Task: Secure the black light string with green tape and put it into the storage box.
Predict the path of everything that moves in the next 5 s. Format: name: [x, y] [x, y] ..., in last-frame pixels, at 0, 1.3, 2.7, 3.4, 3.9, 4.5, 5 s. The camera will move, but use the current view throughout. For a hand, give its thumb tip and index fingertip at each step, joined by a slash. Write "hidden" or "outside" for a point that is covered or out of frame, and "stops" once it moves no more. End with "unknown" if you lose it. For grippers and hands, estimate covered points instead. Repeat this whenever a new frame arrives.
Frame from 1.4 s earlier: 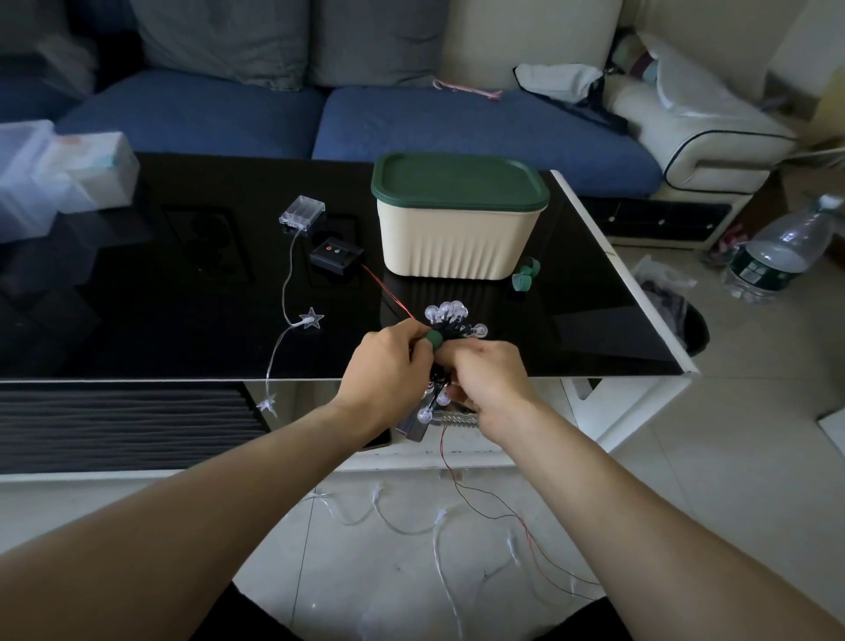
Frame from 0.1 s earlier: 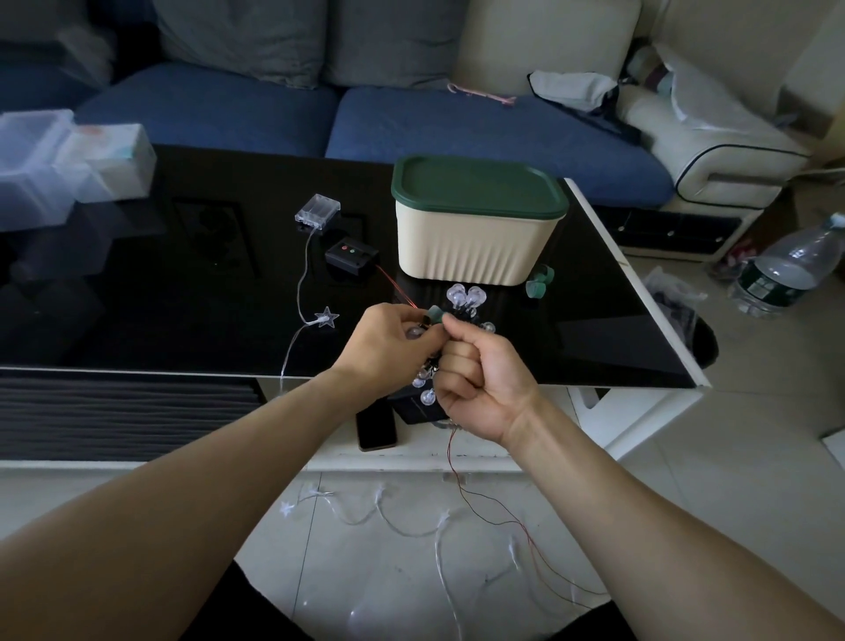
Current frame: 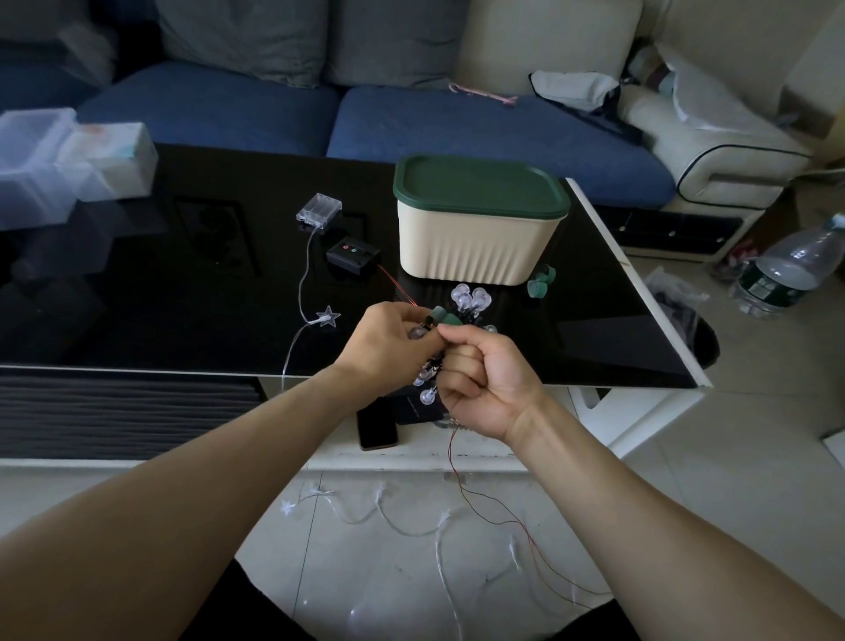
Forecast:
left hand: [447, 328]/[440, 320] [435, 328]/[446, 309] [424, 309]/[434, 309] [425, 313]/[436, 308] [446, 329]/[458, 335] [438, 315]/[431, 291] [441, 330]/[439, 319]
right hand: [439, 329]/[455, 334] [447, 309]/[446, 338] [444, 305]/[441, 338] [435, 316]/[431, 323] [439, 311]/[442, 324] [444, 299]/[442, 309] [439, 319]/[436, 323]

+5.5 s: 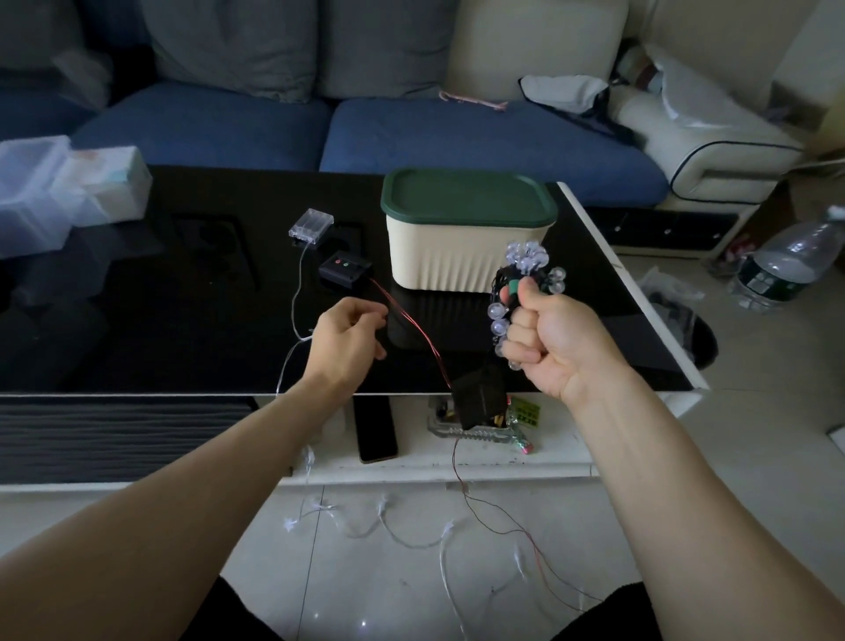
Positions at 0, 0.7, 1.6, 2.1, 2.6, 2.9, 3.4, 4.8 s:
black light string with clear globe bulbs and green tape: [519, 291] [571, 251] [539, 239] [439, 186] [392, 48] [419, 21] [423, 180] [413, 221]
green storage box lid: [469, 198] [475, 195] [407, 109] [217, 171] [240, 164] [251, 172] [265, 166] [647, 297]
left hand: [371, 315]/[385, 313] [435, 225]/[434, 202] [344, 145]/[333, 153] [214, 236]/[212, 239] [232, 247]/[231, 250] [242, 245]/[241, 251] [269, 229]/[267, 235] [420, 318]/[419, 307]
right hand: [519, 280]/[506, 296] [555, 259]/[535, 273] [517, 258]/[515, 275] [446, 220]/[453, 232] [429, 89]/[432, 90] [463, 73]/[453, 65] [447, 192]/[454, 191] [632, 336]/[646, 330]

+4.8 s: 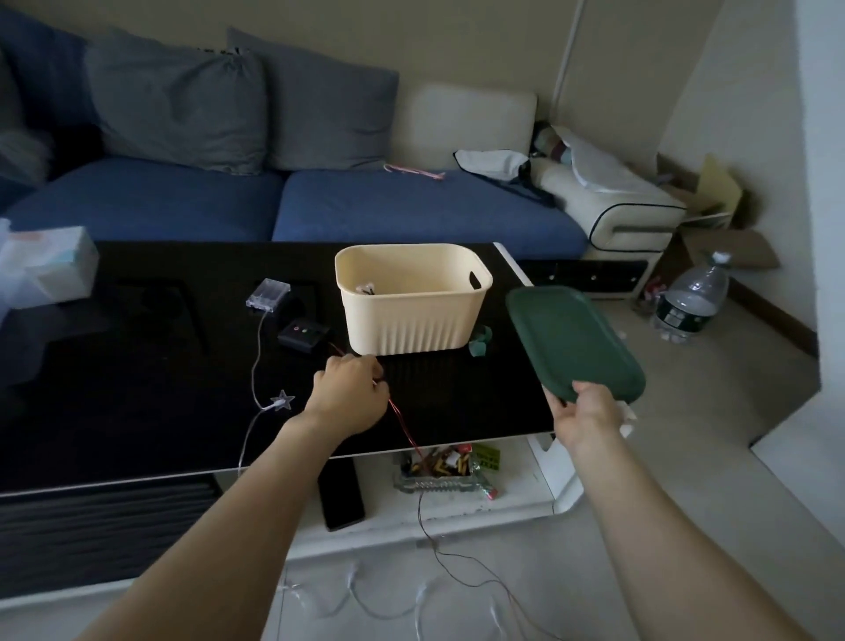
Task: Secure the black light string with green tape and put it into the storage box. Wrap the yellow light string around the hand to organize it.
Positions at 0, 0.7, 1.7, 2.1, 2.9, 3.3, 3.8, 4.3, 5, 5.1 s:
green storage box lid: [574, 344] [541, 355] stops
red wire light string with black solar box: [392, 403] [392, 403] [386, 390] [429, 355] [421, 403] [371, 415] [354, 459] [377, 451] [383, 446] [388, 445]
left hand: [379, 379]/[377, 367] [353, 414]/[350, 405] [357, 415]/[358, 354] [358, 363]/[362, 377] [399, 418]/[413, 441] [360, 341]/[379, 331] [395, 390]/[395, 404] [411, 410]/[425, 429] [416, 405]/[401, 462] [415, 398]/[392, 447]
right hand: [566, 379]/[578, 372] [526, 390]/[525, 381] [401, 379]/[400, 395] [507, 337]/[506, 329] [465, 374]/[471, 402] [393, 446]/[397, 471] [361, 457]/[361, 477] [398, 417]/[409, 407] [410, 427]/[408, 415] [414, 426]/[408, 415]

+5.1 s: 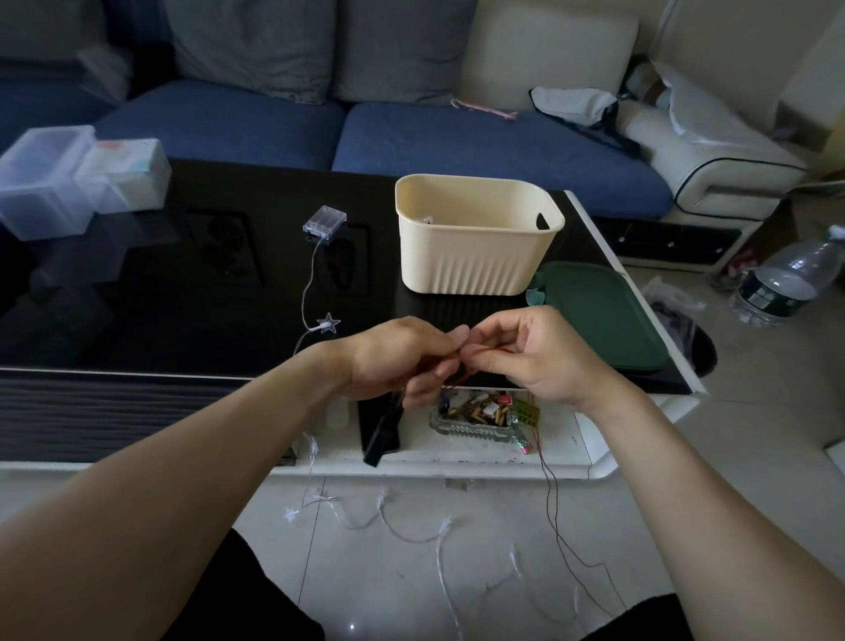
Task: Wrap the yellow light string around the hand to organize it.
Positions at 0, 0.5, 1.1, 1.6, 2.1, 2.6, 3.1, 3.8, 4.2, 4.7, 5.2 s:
red wire light string with black solar box: [433, 377] [440, 376] [442, 377] [421, 337] [432, 371] [420, 351] [422, 370] [441, 381] [457, 379] [439, 371] [456, 351]
left hand: [469, 330]/[440, 375] [488, 340]/[484, 387] [473, 344]/[477, 402] [432, 299]/[462, 312] [471, 321]/[501, 363] [416, 269]/[441, 293] [440, 288]/[475, 363] [482, 327]/[468, 378] [473, 337]/[482, 361] [456, 316]/[456, 338] [452, 296]/[449, 306]
right hand: [465, 358]/[459, 346] [484, 333]/[477, 342] [507, 317]/[507, 318] [482, 352]/[491, 366] [494, 339]/[494, 353] [433, 393]/[439, 425] [424, 369]/[437, 376] [474, 352]/[469, 350] [482, 325]/[477, 349] [462, 312]/[448, 333] [484, 306]/[474, 333]

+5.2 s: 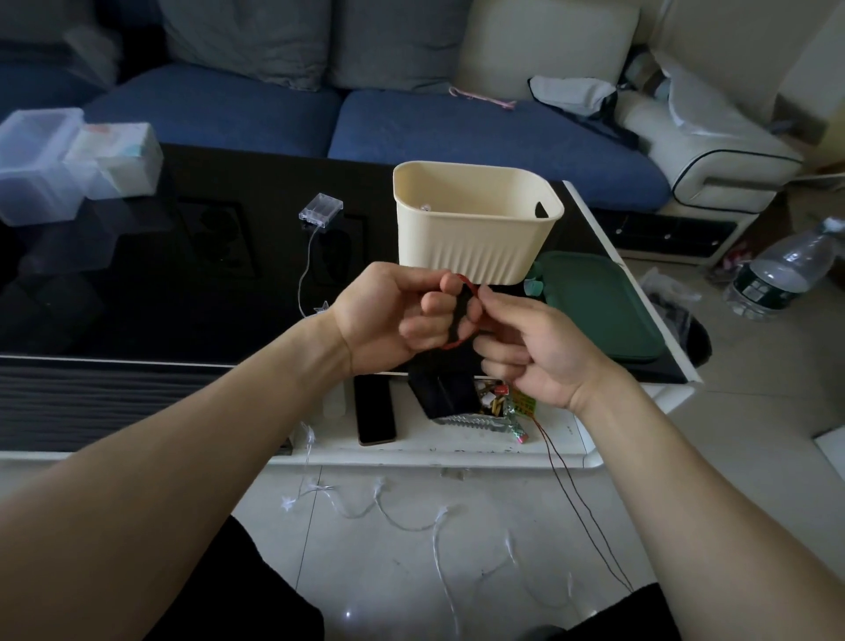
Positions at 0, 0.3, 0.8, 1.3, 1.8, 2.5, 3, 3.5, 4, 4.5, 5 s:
red wire light string with black solar box: [456, 337] [425, 291] [420, 342] [424, 363] [446, 359] [382, 294] [419, 357] [438, 377] [437, 366] [434, 353] [434, 317]
left hand: [451, 282]/[448, 291] [401, 261]/[401, 260] [434, 294]/[443, 311] [449, 346]/[457, 370] [451, 312]/[448, 325] [369, 256]/[386, 254] [437, 331]/[461, 356] [455, 345]/[423, 362] [445, 329]/[437, 344] [454, 307]/[460, 322] [423, 297]/[427, 309]
right hand: [483, 292]/[473, 319] [497, 324]/[489, 347] [415, 397]/[430, 423] [451, 339]/[461, 344] [462, 331]/[451, 330] [461, 348]/[460, 372] [443, 345]/[437, 347] [460, 357]/[447, 338] [460, 354]/[449, 337] [453, 351]/[457, 332] [505, 332]/[503, 340]

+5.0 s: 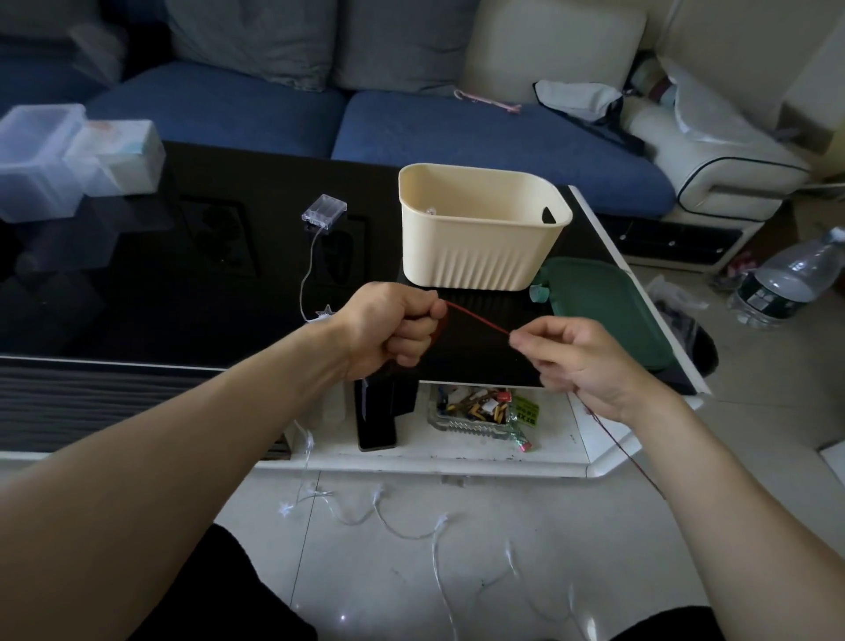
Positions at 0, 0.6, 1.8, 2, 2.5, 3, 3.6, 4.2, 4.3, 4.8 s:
red wire light string with black solar box: [440, 324] [410, 322] [450, 374] [441, 333] [422, 350] [434, 385] [414, 326] [428, 397] [415, 414] [443, 359]
left hand: [429, 304]/[433, 316] [405, 275]/[437, 276] [462, 331]/[483, 368] [434, 293]/[461, 307] [451, 300]/[458, 332] [479, 352]/[481, 408] [421, 280]/[453, 295] [470, 341]/[480, 400] [475, 339]/[482, 404] [443, 319]/[451, 343]
right hand: [513, 341]/[510, 349] [436, 394]/[452, 411] [485, 343]/[484, 368] [482, 352]/[475, 376] [426, 384]/[416, 407] [457, 371]/[481, 375] [469, 363]/[473, 398] [422, 400]/[442, 400] [426, 406]/[456, 398] [488, 346]/[495, 379]

